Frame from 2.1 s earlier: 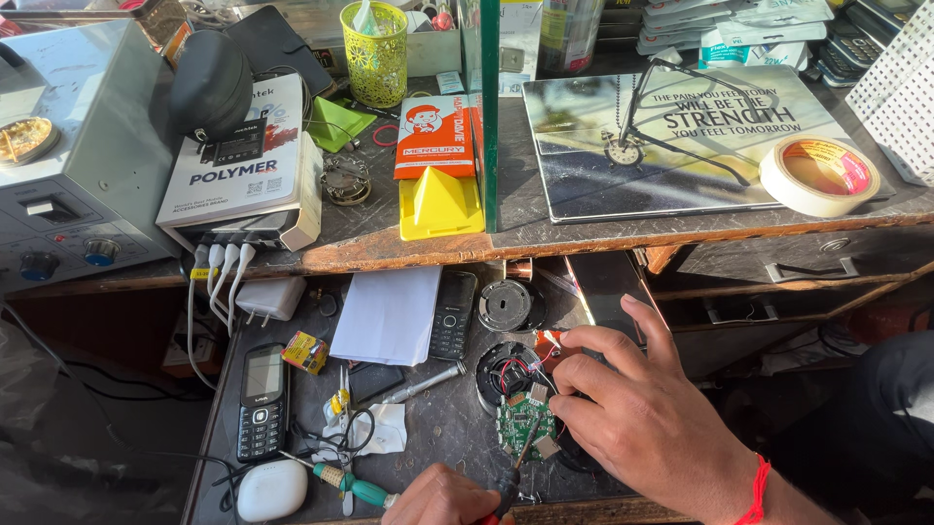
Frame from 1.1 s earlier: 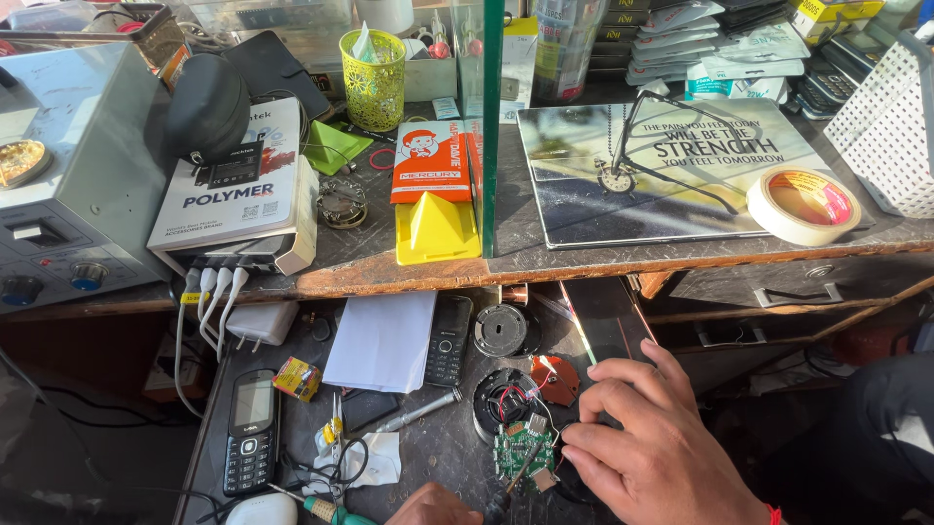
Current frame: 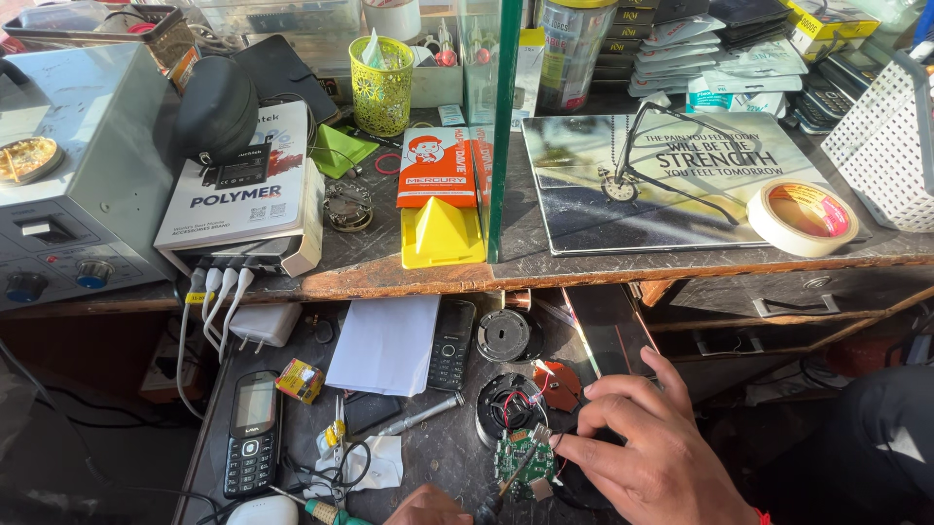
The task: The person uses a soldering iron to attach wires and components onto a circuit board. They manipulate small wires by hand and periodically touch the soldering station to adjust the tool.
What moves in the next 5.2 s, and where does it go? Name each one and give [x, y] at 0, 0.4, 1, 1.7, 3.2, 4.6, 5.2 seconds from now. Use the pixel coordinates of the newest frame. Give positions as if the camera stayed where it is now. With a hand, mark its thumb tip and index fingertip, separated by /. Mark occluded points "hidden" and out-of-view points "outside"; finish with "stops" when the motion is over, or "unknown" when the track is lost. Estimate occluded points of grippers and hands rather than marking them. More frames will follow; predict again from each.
red-handled soldering iron: [487, 506] [482, 506] [479, 509] [477, 505] [456, 471] [445, 462] [469, 430]
thin red and black wires: [517, 407] [517, 407] [517, 407] [517, 407] [510, 423] [540, 422] [556, 430]
left hand: outside/[464, 514] outside/[459, 512] outside/[457, 516] outside/[442, 521] [431, 478]/[436, 462] [445, 484]/[422, 461] [524, 486]/[492, 431]
right hand: [572, 462]/[564, 457] [573, 460]/[568, 454] [568, 449]/[561, 439] [575, 454]/[579, 437] [520, 421]/[517, 414] [558, 450]/[564, 448] [584, 457]/[584, 452]

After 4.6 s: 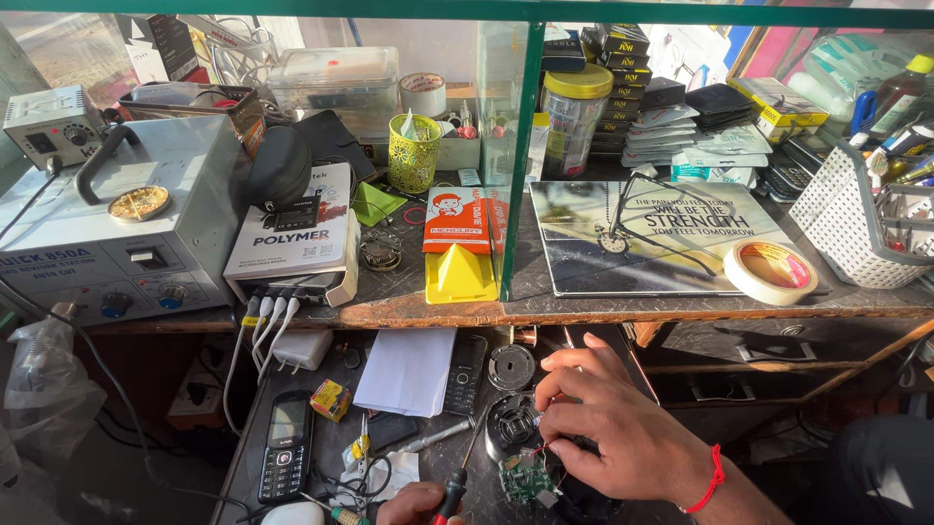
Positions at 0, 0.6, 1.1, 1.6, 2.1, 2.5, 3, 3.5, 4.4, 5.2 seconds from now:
red-handled soldering iron: [455, 486] [480, 446] [460, 456] [466, 447] [465, 446] [466, 445] [463, 445] [468, 444] [468, 423] [473, 416]
green circuit board: [525, 478] [525, 480] [537, 494] [539, 465] [538, 464] [538, 467] [536, 466] [538, 467] [538, 458] [537, 449]
thin red and black wires: [541, 430] [555, 439] [559, 440] [562, 434] [558, 438] [558, 443] [557, 446] [558, 446] [565, 444] [558, 440]
left hand: [455, 507]/[434, 484] [527, 499]/[500, 446] [516, 485]/[477, 434] [516, 466]/[484, 416] [516, 464]/[482, 416] [516, 468]/[482, 415] [516, 464]/[482, 412] [518, 469]/[485, 415] [515, 445]/[486, 391] [517, 429]/[491, 401]
right hand: [555, 448]/[559, 444] [577, 457]/[576, 451] [571, 433]/[572, 430] [575, 435]/[576, 430] [576, 460]/[579, 454] [569, 467]/[571, 461] [576, 467]/[577, 459] [573, 461]/[576, 458] [582, 454]/[581, 450] [566, 466]/[570, 457]

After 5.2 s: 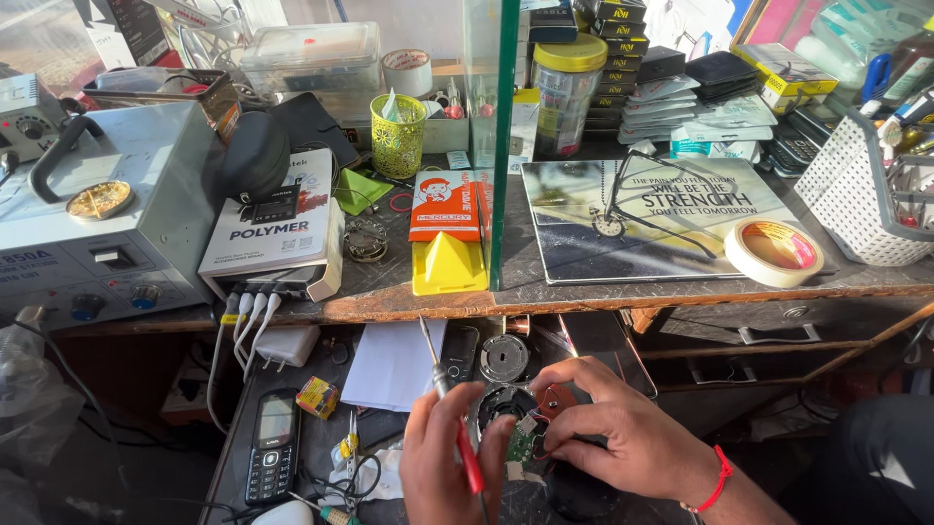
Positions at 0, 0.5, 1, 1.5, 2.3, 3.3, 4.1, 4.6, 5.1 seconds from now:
red-handled soldering iron: [454, 413] [448, 466] [460, 494] [470, 500] [474, 496] [481, 402] [489, 398] [415, 414] outside
green circuit board: [521, 445] [496, 440] [493, 436] [493, 436] [493, 436] [519, 414] [505, 434] [498, 445] [500, 432]
thin red and black wires: [544, 433] [529, 428] [524, 423] [525, 424] [523, 424] [538, 402] [534, 408] stops
left hand: [500, 425]/[473, 396] [450, 492]/[428, 476] [461, 498]/[436, 494] [468, 503]/[445, 499] [473, 496]/[450, 497] [523, 421]/[511, 381] [523, 414]/[515, 400] [467, 418]/[430, 397] outside
right hand: [552, 462]/[555, 453] [542, 454]/[545, 446] [530, 446]/[532, 437] [533, 442]/[534, 435] [532, 442]/[533, 434] [550, 383]/[547, 382] [539, 400]/[540, 400] [537, 394]/[538, 390] [540, 398]/[539, 389]

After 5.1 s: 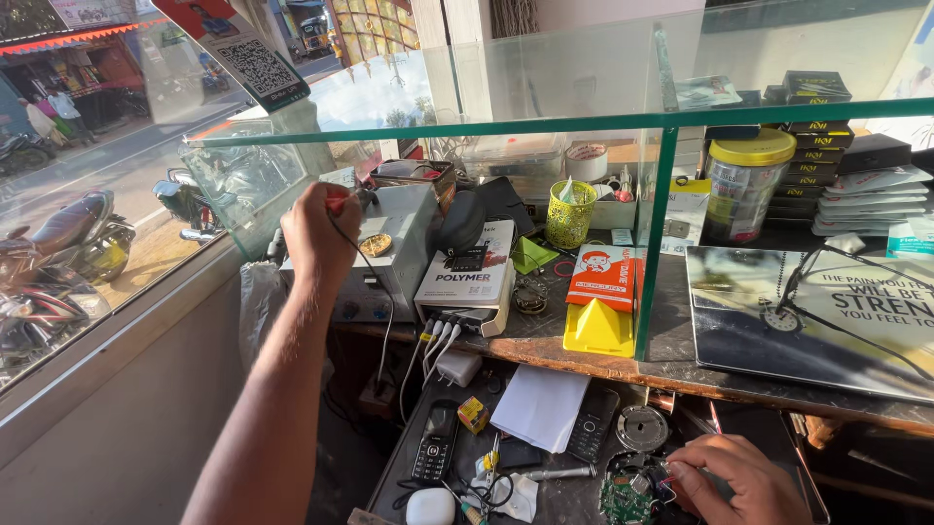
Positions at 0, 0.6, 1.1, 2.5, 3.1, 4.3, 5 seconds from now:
red-handled soldering iron: [334, 201] [368, 187] stops
green circuit board: [629, 499] [629, 499] [634, 477] [655, 504] [647, 504] [639, 498] [626, 497]
left hand: [353, 197]/[344, 195] [372, 180]/[366, 184] [670, 485]/[657, 439] [636, 495]/[631, 496] [626, 496]/[630, 490] [621, 500]/[617, 500] [593, 491]/[588, 505]
right hand: [672, 469]/[673, 461] [670, 479]/[675, 467] [676, 469]/[679, 449] [669, 485]/[659, 477] [657, 480]/[651, 482] [655, 485]/[648, 484] [660, 472]/[663, 467]

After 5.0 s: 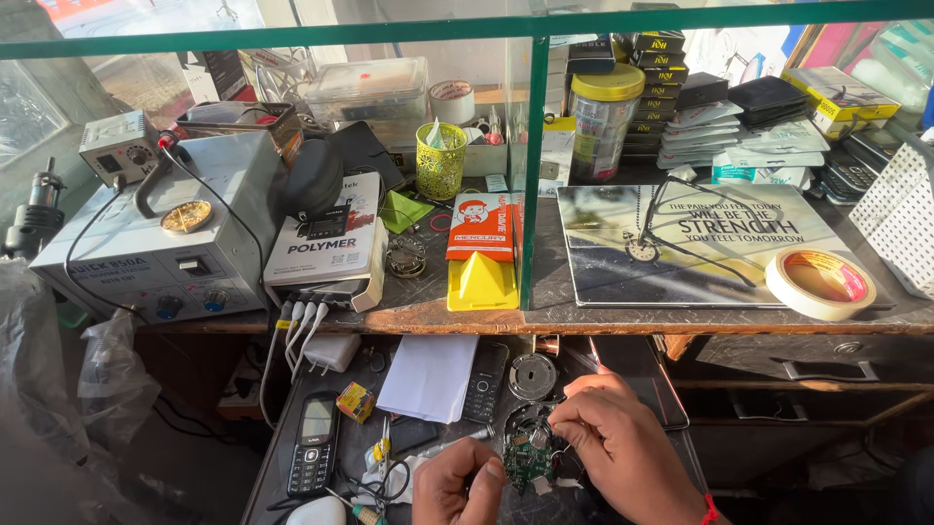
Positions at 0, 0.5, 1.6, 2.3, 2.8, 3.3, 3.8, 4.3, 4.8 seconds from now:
red-handled soldering iron: [165, 141] [165, 141] [165, 141] [165, 141] [165, 141] [165, 141] [165, 141] [138, 136] [64, 211]
green circuit board: [527, 462] [527, 462] [535, 452] stops
left hand: [493, 462]/[491, 477] [490, 459]/[487, 445] [541, 492]/[523, 413] [547, 489]/[524, 403] [547, 494]/[523, 406] [550, 500]/[516, 407] [137, 244]/[121, 217] [150, 145]/[152, 145] [93, 201]/[81, 204]
right hand: [557, 427]/[559, 421] [556, 439]/[557, 429] [563, 440]/[566, 430] [565, 442]/[558, 426] [563, 440]/[554, 429] [559, 442]/[553, 431] [560, 443]/[561, 433] [580, 440]/[564, 432] [574, 428]/[556, 422]

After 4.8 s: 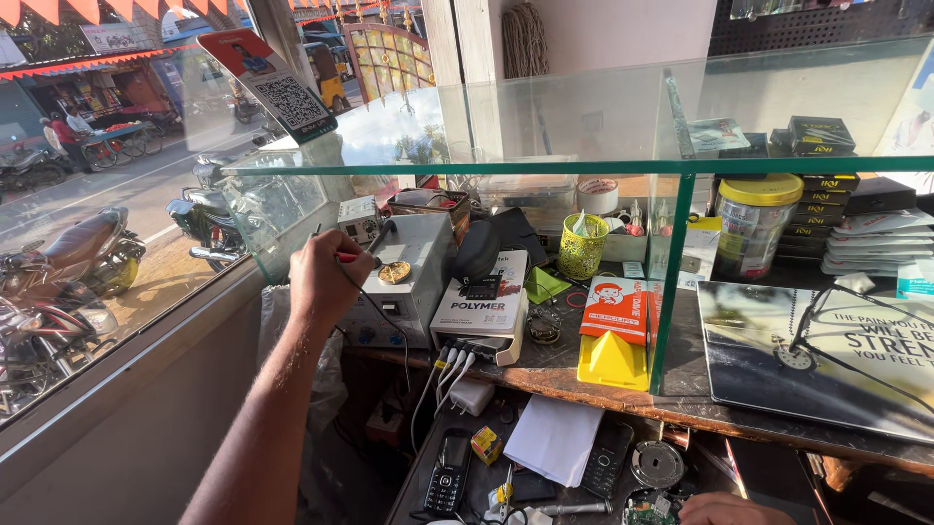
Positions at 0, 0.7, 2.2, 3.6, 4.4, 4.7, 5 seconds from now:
red-handled soldering iron: [343, 257] [398, 443] [441, 507] [443, 505] [440, 506] [436, 512] outside
left hand: [364, 254]/[356, 255] [401, 446]/[405, 433] [449, 503]/[446, 493] [451, 502]/[448, 493] [448, 503]/[444, 493] [432, 507]/[436, 503] outside
right hand: outside/[681, 520] outside outside outside outside outside outside

